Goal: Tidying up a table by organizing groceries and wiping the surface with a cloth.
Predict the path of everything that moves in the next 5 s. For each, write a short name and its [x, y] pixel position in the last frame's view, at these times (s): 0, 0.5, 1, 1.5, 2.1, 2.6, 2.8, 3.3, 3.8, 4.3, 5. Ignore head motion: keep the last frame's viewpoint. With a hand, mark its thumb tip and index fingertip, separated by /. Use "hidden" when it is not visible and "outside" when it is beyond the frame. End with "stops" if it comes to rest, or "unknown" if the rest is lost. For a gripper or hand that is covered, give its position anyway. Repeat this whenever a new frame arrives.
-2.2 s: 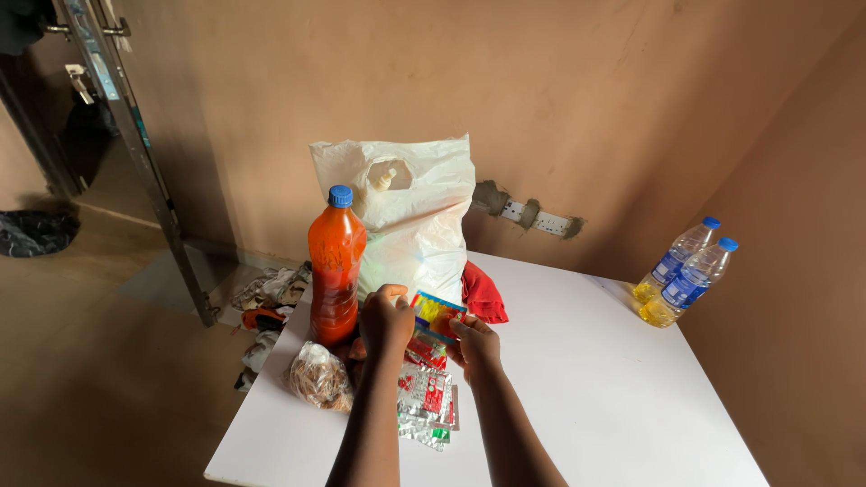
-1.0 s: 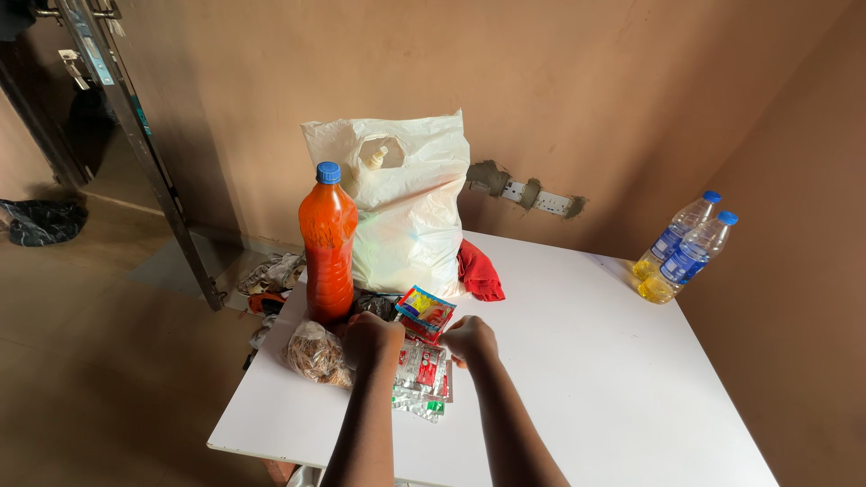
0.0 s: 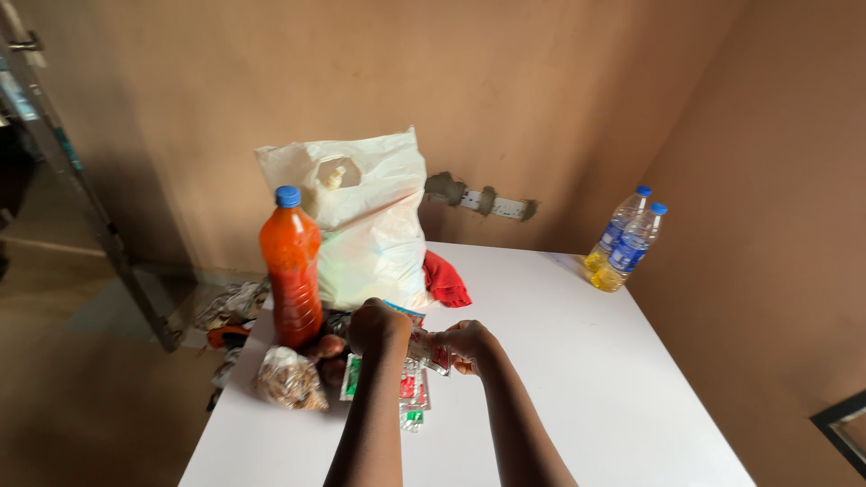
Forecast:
green, white and red tomato paste sachet: [425, 348] [472, 336] [522, 311] [537, 287] [537, 280] [540, 283] [544, 281] [552, 276] [577, 264] stops
left hand: [407, 320]/[382, 320] [452, 312]/[439, 308] [497, 289]/[492, 279] [513, 281]/[487, 272] [517, 291]/[510, 279] [523, 296]/[516, 289] [530, 294]/[523, 285] [541, 293]/[534, 284] [522, 272]/[523, 274] [472, 266]/[478, 269] [391, 311]/[385, 310]
right hand: [426, 338]/[443, 341] [479, 326]/[489, 332] [542, 308]/[541, 314] [559, 295]/[559, 300] [550, 297]/[549, 299] [555, 299]/[555, 297] [552, 305]/[555, 301] [544, 297]/[559, 292] [551, 280]/[554, 271] [505, 274]/[506, 266] [412, 317]/[411, 308]

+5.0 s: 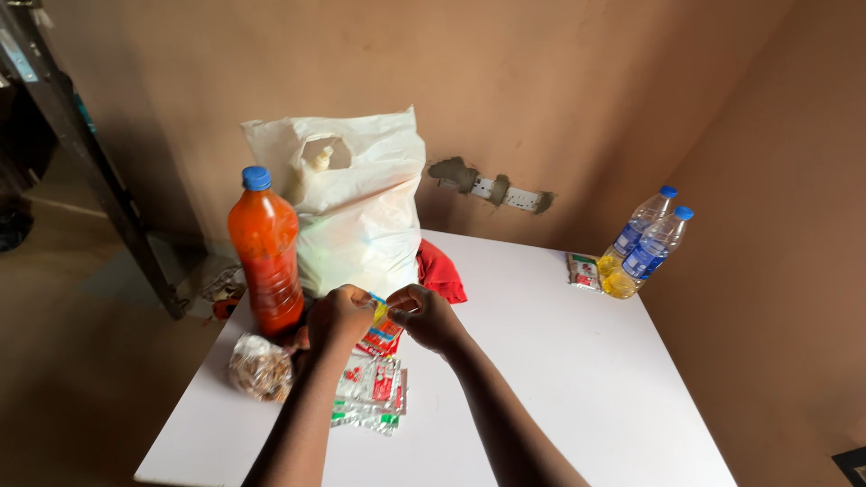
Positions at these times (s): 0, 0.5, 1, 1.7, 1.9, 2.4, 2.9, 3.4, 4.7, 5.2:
green, white and red tomato paste sachet: [365, 380] [365, 380] [359, 380] [376, 331] [402, 305] [504, 269] [570, 268] [568, 275] [562, 283] [561, 279]
left hand: [371, 305]/[366, 302] [328, 343]/[324, 339] [335, 365]/[323, 363] [346, 322]/[336, 304] [371, 292]/[364, 272] [468, 257]/[446, 229] [545, 278]/[529, 271] [543, 287]/[535, 276] [541, 291]/[534, 276] [545, 287]/[526, 277]
right hand: [391, 314]/[392, 303] [387, 362]/[390, 349] [386, 371]/[392, 358] [417, 324]/[427, 312] [439, 299]/[438, 298] [520, 277]/[520, 283] [578, 283]/[574, 285] [571, 304]/[571, 300] [576, 314]/[578, 313] [565, 310]/[566, 308]

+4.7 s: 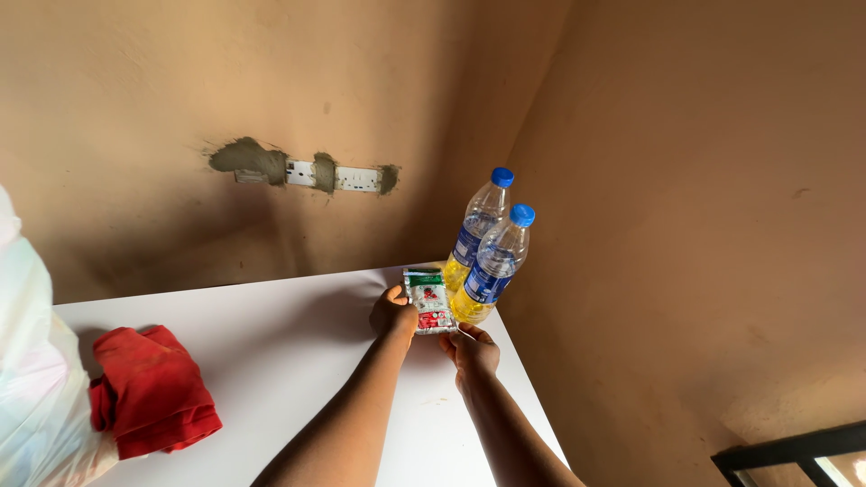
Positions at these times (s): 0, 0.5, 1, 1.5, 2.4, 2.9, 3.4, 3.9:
green, white and red tomato paste sachet: [429, 300] [426, 294] [434, 291] [448, 306] stops
left hand: [408, 311]/[399, 288] [410, 307]/[387, 293] [410, 307]/[390, 293] [371, 344]/[364, 341] outside outside outside outside
right hand: [455, 333]/[459, 327] [443, 328]/[446, 320] [452, 316]/[449, 312] [391, 356]/[383, 352] outside outside outside outside

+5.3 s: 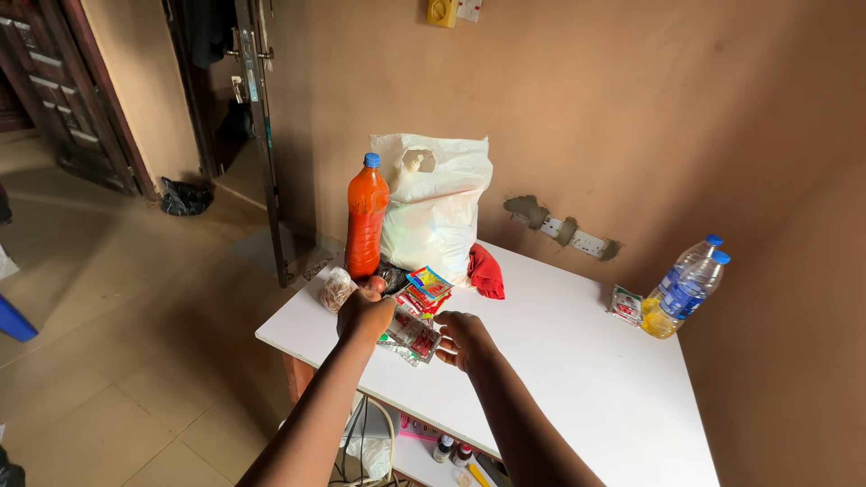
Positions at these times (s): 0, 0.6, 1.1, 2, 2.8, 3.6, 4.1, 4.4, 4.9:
green, white and red tomato paste sachet: [413, 334] [441, 336] [527, 335] [606, 309] [601, 291] [603, 308] [607, 309] [607, 309] [615, 301]
left hand: [390, 302]/[383, 313] [440, 288]/[427, 266] [523, 324]/[500, 299] [583, 315]/[567, 291] [582, 297]/[580, 288] [589, 322]/[589, 309] [592, 318]/[589, 311] [591, 306]/[585, 303] [590, 273]/[595, 283]
right hand: [437, 318]/[439, 321] [455, 321]/[455, 327] [533, 334]/[529, 344] [614, 309]/[606, 313] [609, 310]/[613, 309] [608, 319]/[614, 307] [606, 319]/[611, 308] [606, 314]/[613, 302] [617, 292]/[624, 280]

